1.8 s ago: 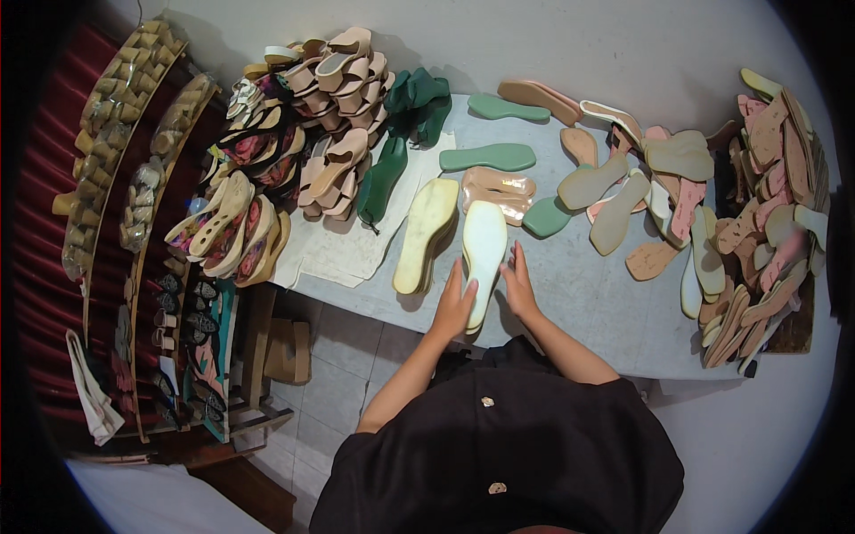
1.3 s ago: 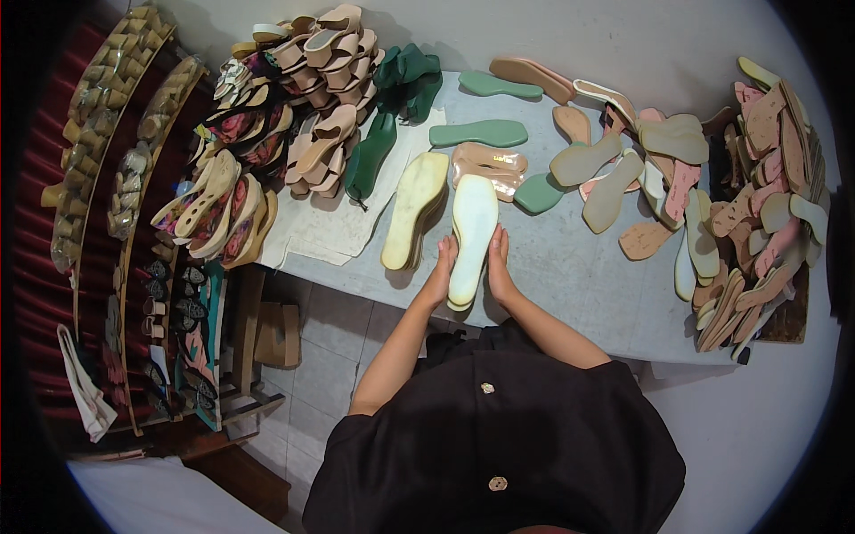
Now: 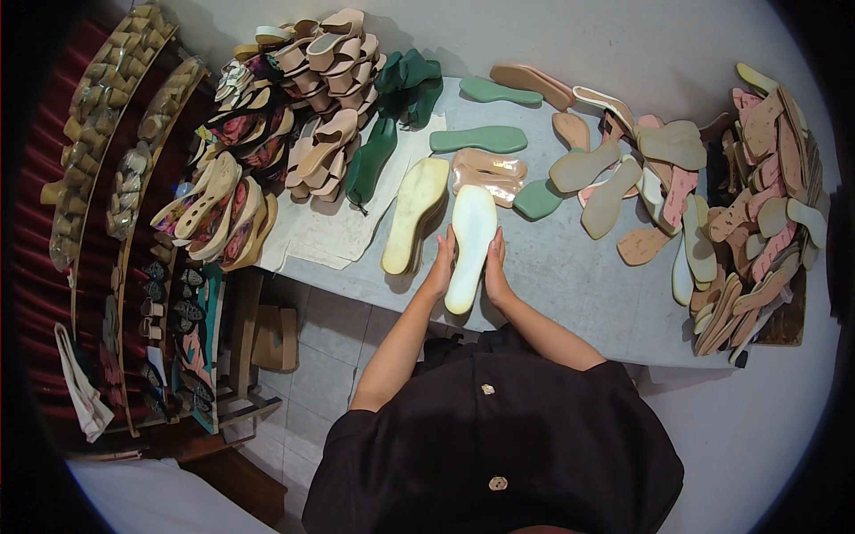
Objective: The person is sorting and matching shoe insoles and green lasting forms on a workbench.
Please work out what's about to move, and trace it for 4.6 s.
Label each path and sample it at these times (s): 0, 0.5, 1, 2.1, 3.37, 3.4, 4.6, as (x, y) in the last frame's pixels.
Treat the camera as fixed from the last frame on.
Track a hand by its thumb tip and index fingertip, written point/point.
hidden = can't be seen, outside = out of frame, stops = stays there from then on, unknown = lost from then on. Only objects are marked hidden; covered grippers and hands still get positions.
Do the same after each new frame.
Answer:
white insole with yellow edge: (470, 244) (472, 243) (472, 214) (472, 214) hidden hidden hidden
grey-beige insole: (609, 199) (609, 199) (609, 199) (536, 177) (473, 236) (473, 234) (471, 242)
grey-beige insole: (584, 167) (584, 167) (584, 167) (584, 167) (584, 167) (584, 167) (563, 132)
left hand: (437, 235)/(452, 226) (450, 239)/(449, 223) (520, 254)/(519, 236) (499, 272)/(461, 218) (482, 294)/(457, 255) (482, 293)/(457, 255) (493, 264)/(479, 230)
right hand: (488, 248)/(501, 234) (490, 246)/(503, 232) (570, 236)/(570, 217) (566, 174)/(568, 154) (487, 234)/(498, 200) (487, 233)/(497, 199) (574, 120)/(574, 108)

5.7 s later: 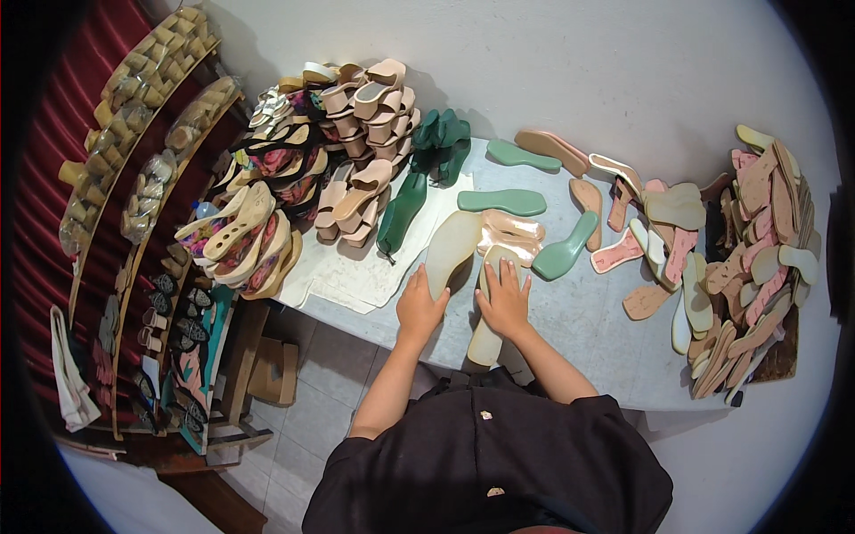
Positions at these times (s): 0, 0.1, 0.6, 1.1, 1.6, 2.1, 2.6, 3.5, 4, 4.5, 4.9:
pink patterned insole with tan back: (679, 258) (679, 258) (679, 258) (679, 258) (679, 254) (671, 263) (584, 256) (513, 283) (500, 288) stops
left hand: (446, 292)/(419, 266) (447, 292)/(420, 267) (448, 293)/(420, 264) (527, 310)/(525, 282) (587, 310)/(584, 293) (594, 304)/(592, 286) (578, 294)/(576, 288) (519, 347)/(490, 306) (501, 341)/(481, 302) (496, 343)/(475, 306) (507, 343)/(474, 305)
right hand: (481, 295)/(491, 266) (481, 294)/(492, 265) (480, 293)/(492, 264) (548, 284)/(557, 266) (653, 283)/(663, 279) (647, 285)/(649, 283) (572, 339)/(582, 320) (516, 323)/(516, 320) (521, 323)/(518, 314) (521, 328)/(520, 317) (512, 324)/(518, 297)

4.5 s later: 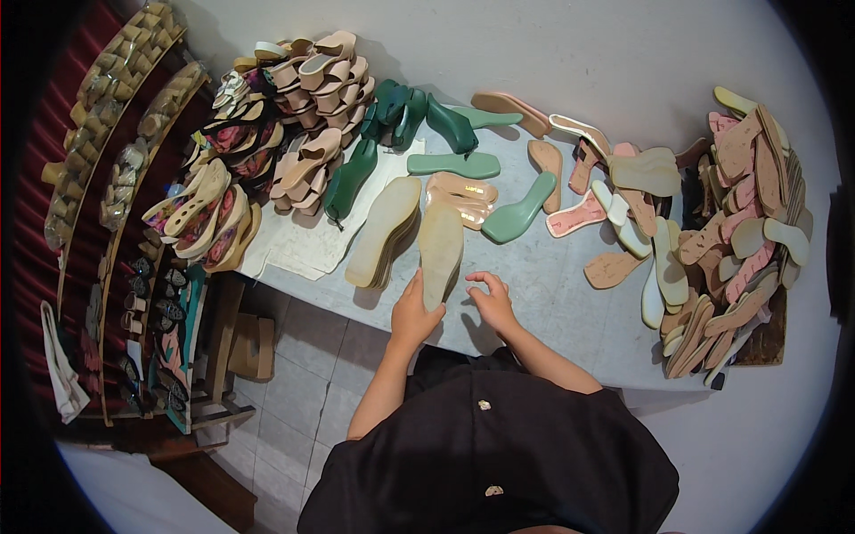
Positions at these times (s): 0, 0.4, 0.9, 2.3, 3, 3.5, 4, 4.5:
glossy white insole: (625, 224) (625, 224) (625, 224) (625, 224) (625, 224) (622, 211) (594, 245) (455, 247)
left hand: (441, 308)/(418, 269) (450, 308)/(415, 268) (413, 274)/(407, 255) (448, 267)/(457, 233) (551, 282)/(554, 265) (553, 260)/(553, 238) (548, 271)/(544, 255) (448, 305)/(429, 274)
right hand: (468, 292)/(467, 281) (456, 288)/(462, 260) unknown

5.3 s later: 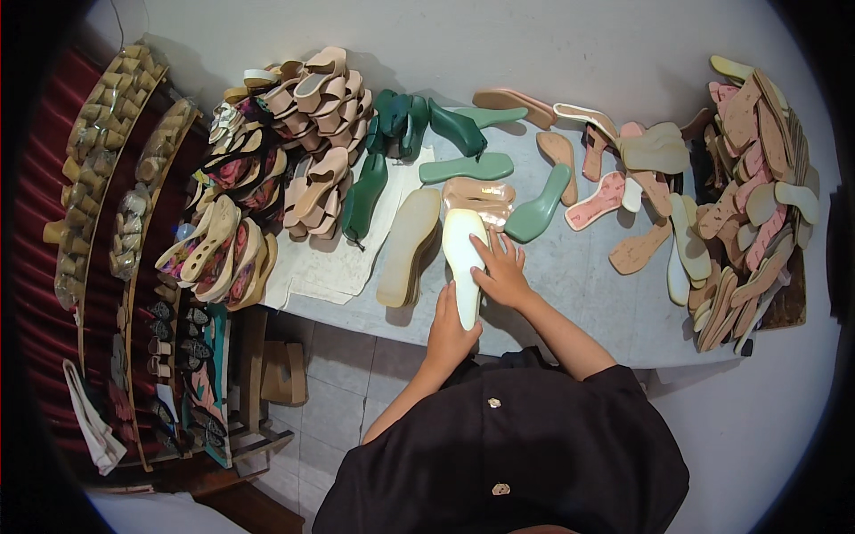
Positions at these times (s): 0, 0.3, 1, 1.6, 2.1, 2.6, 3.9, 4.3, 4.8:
pale yellow-green insole: (689, 239) (689, 239) (689, 239) (673, 238) (641, 291) (516, 246) (467, 246) (464, 264) (464, 264)
bluish-white insole with yellow edge: (677, 275) (677, 275) (677, 275) (677, 275) (677, 275) (677, 275) (677, 275) (673, 265) (631, 263)
left hand: (479, 324)/(453, 285) (480, 325)/(457, 287) (563, 277)/(561, 267) (571, 276)/(572, 265) (576, 299)/(579, 256) (526, 312)/(496, 263) (521, 280)/(501, 235) (530, 284)/(522, 251) (447, 262)/(437, 235)
right hand: (474, 274)/(474, 240) (472, 274)/(472, 240) (643, 267)/(660, 251) (666, 268)/(677, 265) (651, 286)/(672, 249) (549, 242)/(559, 219) (629, 273)/(660, 271) (649, 289)/(673, 288) (663, 263)/(692, 264)

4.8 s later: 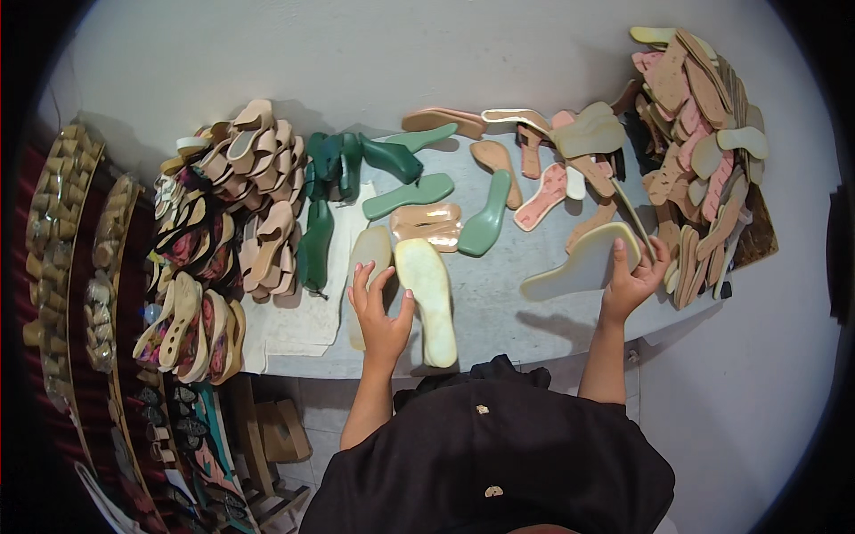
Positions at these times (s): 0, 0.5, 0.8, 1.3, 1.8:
bluish-white insole with yellow edge: (584, 264) (350, 286) (247, 340) (255, 348) (206, 352)
left hand: (408, 296)/(392, 273) (399, 312)/(385, 280) (396, 300)/(394, 272) (417, 311)/(409, 278) unknown
right hand: (618, 243)/(648, 236) (460, 207)/(468, 192) (418, 250)/(421, 238) (416, 246)/(420, 235) (421, 253)/(420, 229)

